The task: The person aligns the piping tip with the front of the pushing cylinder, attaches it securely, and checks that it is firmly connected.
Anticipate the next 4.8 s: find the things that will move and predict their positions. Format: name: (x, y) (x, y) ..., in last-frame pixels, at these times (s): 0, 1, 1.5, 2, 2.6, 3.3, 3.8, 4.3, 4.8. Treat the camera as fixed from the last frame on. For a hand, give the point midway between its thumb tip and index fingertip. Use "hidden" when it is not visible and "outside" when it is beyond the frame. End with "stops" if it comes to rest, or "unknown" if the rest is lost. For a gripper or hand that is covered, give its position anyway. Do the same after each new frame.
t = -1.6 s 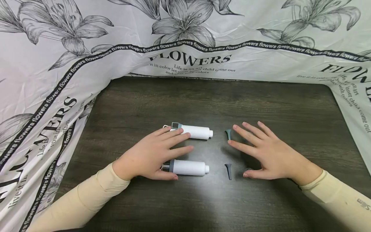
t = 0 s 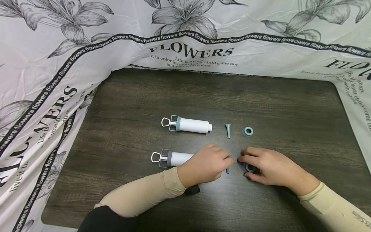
grey piping tip: (227, 169) (229, 172) (233, 169) (235, 161) (239, 160) (244, 163) (245, 163) (249, 163) (251, 163)
left hand: (223, 164) (225, 165) (224, 164) (224, 160) (228, 162) (234, 164) (233, 164) (235, 165) (237, 164)
right hand: (242, 168) (245, 169) (250, 169) (251, 165) (252, 166) (249, 165) stops

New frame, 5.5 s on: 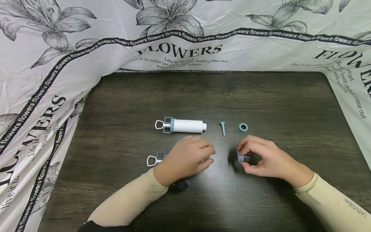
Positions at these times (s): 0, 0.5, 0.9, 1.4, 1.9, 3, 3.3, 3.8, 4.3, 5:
white piping cylinder with grey handle: (174, 160) (174, 160) (174, 162) (174, 162) (180, 158) (199, 154) stops
grey piping tip: (245, 158) (243, 159) (241, 159) (241, 159) (240, 158) (237, 156) stops
grey coupler ring: (241, 157) (239, 158) (237, 158) (238, 158) (236, 158) (232, 155) stops
left hand: (211, 157) (182, 162) (173, 165) (175, 164) (180, 159) (199, 155) stops
right hand: (242, 159) (240, 161) (239, 161) (239, 162) (237, 161) (233, 159) (232, 159) (232, 159) (231, 159) (229, 155)

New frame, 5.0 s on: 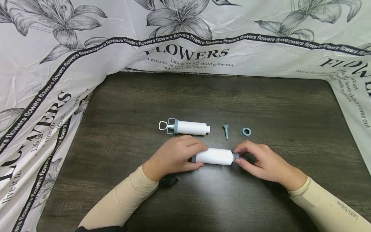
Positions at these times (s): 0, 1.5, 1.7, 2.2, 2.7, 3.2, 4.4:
white piping cylinder with grey handle: (204, 155) (202, 154) (202, 154) (201, 152) (199, 151) (190, 156) (189, 155)
grey piping tip: (242, 158) (243, 157) (242, 157) (248, 188) (248, 188) (248, 188) (252, 191)
grey coupler ring: (236, 157) (235, 155) (235, 154) (226, 161) (226, 161) (226, 161) (244, 160)
left hand: (203, 158) (202, 157) (201, 157) (200, 156) (198, 154) (191, 158) (244, 188)
right hand: (234, 158) (234, 159) (233, 158) (233, 160) (239, 178) (239, 174) (243, 163)

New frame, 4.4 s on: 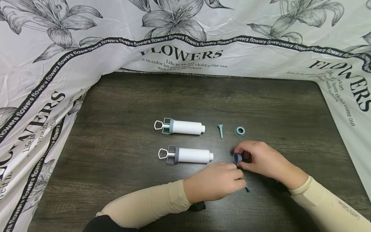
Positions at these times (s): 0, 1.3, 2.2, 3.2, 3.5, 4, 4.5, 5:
white piping cylinder with grey handle: (186, 155) (186, 155) (186, 155) (186, 155) (186, 155) (186, 156) (186, 155) (196, 153)
grey piping tip: (246, 187) (230, 157) (230, 156) (235, 156) (237, 155) (235, 153) (233, 154) (233, 156)
grey coupler ring: (238, 158) (237, 158) (233, 157) (233, 158) (233, 155) (232, 154) (229, 154) (228, 156)
left hand: (238, 185) (224, 160) (223, 159) (226, 162) (215, 161) (195, 161) (193, 157) (203, 154)
right hand: (237, 161) (235, 162) (230, 159) (231, 157) (233, 157) (234, 158) (231, 159) (228, 159)

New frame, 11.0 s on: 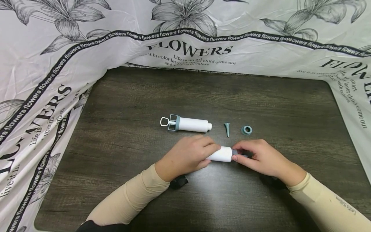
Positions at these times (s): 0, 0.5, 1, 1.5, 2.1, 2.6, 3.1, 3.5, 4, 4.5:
white piping cylinder with grey handle: (207, 153) (206, 152) (207, 152) (208, 155) (206, 161) stops
grey piping tip: (242, 155) (241, 153) (242, 154) (242, 156) (240, 164) stops
grey coupler ring: (234, 154) (234, 153) (235, 154) (235, 155) (233, 163) stops
left hand: (212, 155) (211, 154) (212, 154) (213, 157) (213, 163) (215, 164) (228, 142) (233, 126) (233, 127) (228, 126)
right hand: (232, 158) (232, 158) (233, 159) (233, 159) (228, 166) (227, 165) (242, 142) (244, 133) stops

